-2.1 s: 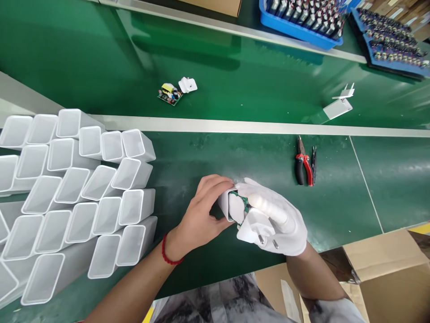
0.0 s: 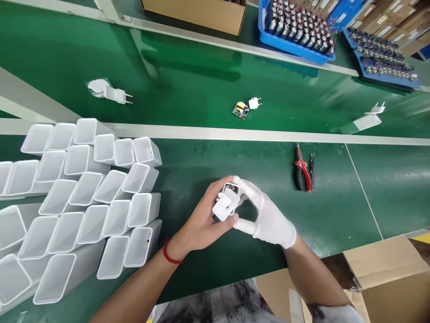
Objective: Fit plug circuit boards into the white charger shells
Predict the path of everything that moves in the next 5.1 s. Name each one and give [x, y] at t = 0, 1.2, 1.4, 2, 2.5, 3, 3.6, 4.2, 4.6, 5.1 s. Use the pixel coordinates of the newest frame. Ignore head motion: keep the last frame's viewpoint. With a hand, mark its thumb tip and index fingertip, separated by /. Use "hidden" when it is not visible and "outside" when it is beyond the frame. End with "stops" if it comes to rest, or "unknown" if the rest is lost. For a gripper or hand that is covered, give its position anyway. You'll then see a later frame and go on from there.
white charger shell: [230, 192] [239, 208] [241, 210] [235, 197] [240, 191] [273, 119] [346, 115] stops
circuit board with white plug: [228, 197] [246, 215] [247, 216] [241, 201] [248, 194] [281, 107] [356, 102] stops
circuit board with white plug: [241, 110] [241, 110] [241, 110] [241, 110] [241, 110] [241, 110] [312, 103] [373, 97] outside [336, 286]
circuit board with white plug: [99, 88] [99, 88] [99, 88] [99, 88] [99, 88] [99, 88] [99, 88] [251, 98] [263, 112] [232, 185]
left hand: [237, 214]/[233, 179] [239, 225]/[245, 190] [238, 227]/[245, 193] [235, 205]/[235, 179] [235, 196]/[229, 176] [257, 165]/[236, 151] [247, 195]/[235, 177] [249, 107]/[247, 94] [262, 123]/[260, 109] [181, 222]/[176, 202]
right hand: [232, 219]/[233, 177] [233, 217]/[229, 186] [239, 221]/[231, 188] [241, 201]/[233, 171] [248, 201]/[239, 166] [273, 112]/[268, 110] [325, 105]/[328, 106] [360, 104]/[353, 104] [407, 141]/[386, 106] [304, 218]/[290, 149]

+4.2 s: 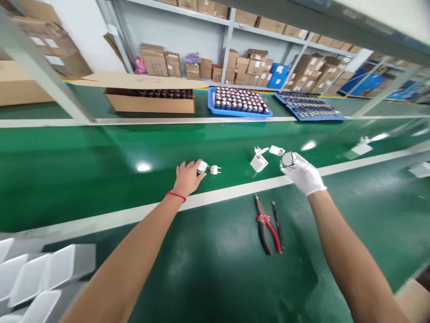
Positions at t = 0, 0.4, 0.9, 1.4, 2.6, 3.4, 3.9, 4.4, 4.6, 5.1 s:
circuit board with white plug: [288, 161] [314, 232] hidden hidden hidden outside outside outside outside outside
circuit board with white plug: [202, 167] [206, 184] [183, 279] stops
left hand: [203, 173]/[201, 161] [208, 194]/[206, 179] outside outside outside outside outside outside outside outside
right hand: [291, 158]/[290, 155] [310, 219]/[294, 175] outside/[202, 253] outside/[164, 294] unknown

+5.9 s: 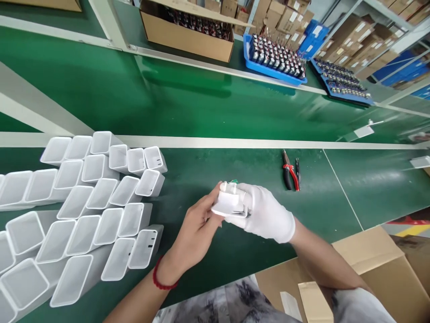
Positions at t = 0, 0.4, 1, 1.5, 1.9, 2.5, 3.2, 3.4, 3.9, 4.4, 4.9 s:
white charger shell: [236, 205] [273, 174] [323, 132] stops
circuit board with white plug: [230, 201] [271, 169] [330, 124] stops
white charger shell: [145, 248] [147, 243] [204, 216] [212, 205] [216, 211] [217, 210] [218, 210] [214, 212] [227, 208] [226, 210] [233, 205]
circuit board with white plug: [232, 187] [232, 187] [240, 191] [240, 208] [246, 208] [230, 213] [227, 213] [221, 213] [228, 203] [223, 213] [230, 208]
left hand: [222, 205]/[221, 185] [141, 273]/[150, 254] [208, 227]/[210, 202] [233, 223]/[217, 194] [225, 220]/[217, 198] [227, 219]/[226, 190] [223, 216]/[228, 193] [224, 216]/[223, 192] [227, 221]/[227, 190] [220, 215]/[227, 194] [220, 212]/[227, 191]

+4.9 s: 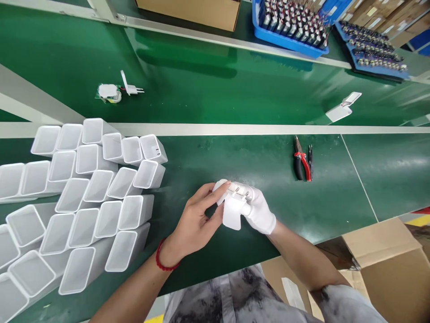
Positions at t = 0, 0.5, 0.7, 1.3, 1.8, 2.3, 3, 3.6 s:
white charger shell: [236, 197] [232, 194] [243, 130] [268, 106] stops
circuit board with white plug: [234, 199] [234, 183] [253, 120] [275, 95] stops
white charger shell: [148, 174] [148, 174] [147, 169] [203, 191] [206, 210] [223, 200] stops
circuit board with white plug: [109, 92] [109, 92] [109, 92] [109, 92] [162, 103] [264, 227] [255, 210] [238, 201]
left hand: [223, 205]/[230, 183] [223, 196]/[219, 176] [179, 195]/[173, 173] [202, 214]/[204, 197] [204, 227]/[205, 192] [240, 212]/[228, 190] [236, 214]/[231, 181] [236, 210]/[237, 183]
right hand: [234, 205]/[219, 186] [227, 208]/[222, 182] [236, 132]/[238, 118] [178, 107]/[169, 82] [198, 122]/[204, 100] [259, 227]/[262, 191] [253, 217]/[259, 189] [240, 207]/[241, 193]

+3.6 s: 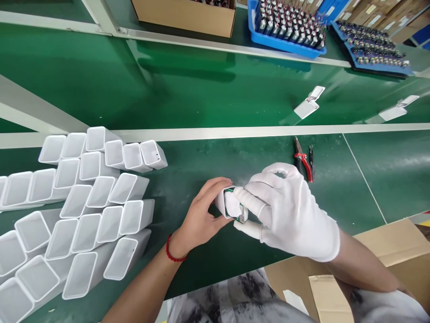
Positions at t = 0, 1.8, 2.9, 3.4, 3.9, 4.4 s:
white charger shell: [224, 202] [226, 200] [228, 216] [227, 208] stops
circuit board with white plug: [234, 205] [228, 195] [237, 217] [246, 211] [239, 211] [238, 209]
left hand: [235, 213]/[234, 186] [225, 193]/[230, 180] [229, 229]/[236, 212] [244, 225]/[238, 191] stops
right hand: [237, 210]/[239, 196] [233, 208]/[216, 192] [246, 209]/[238, 195] [257, 205]/[248, 199] [247, 216]/[234, 207] [254, 206]/[246, 208]

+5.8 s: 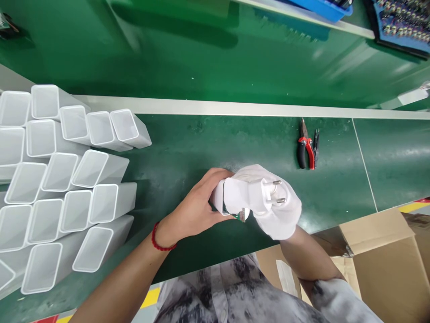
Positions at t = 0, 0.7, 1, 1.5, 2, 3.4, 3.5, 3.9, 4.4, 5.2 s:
white charger shell: [219, 197] [216, 199] [223, 191] [226, 184] [229, 186] [254, 173] [264, 166] [254, 151] [268, 78] [304, 72]
circuit board with white plug: [234, 200] [230, 200] [221, 185] [219, 190] [222, 194] [271, 146] [271, 142] [260, 127] [272, 63] [305, 55]
left hand: [241, 217]/[238, 181] [241, 213]/[241, 182] [242, 202]/[226, 171] [226, 195]/[228, 163] [224, 199]/[228, 171] [224, 192]/[218, 156] [220, 194]/[224, 168] [207, 197]/[215, 179] [137, 181]/[133, 153] [101, 128]/[124, 107]
right hand: [250, 200]/[240, 203] [238, 205]/[225, 199] [221, 213]/[224, 158] [224, 200]/[214, 163] [225, 202]/[222, 169] [261, 165]/[246, 146] [272, 153]/[253, 141] [263, 139]/[242, 131] [270, 72]/[279, 64] [236, 55]/[238, 66]

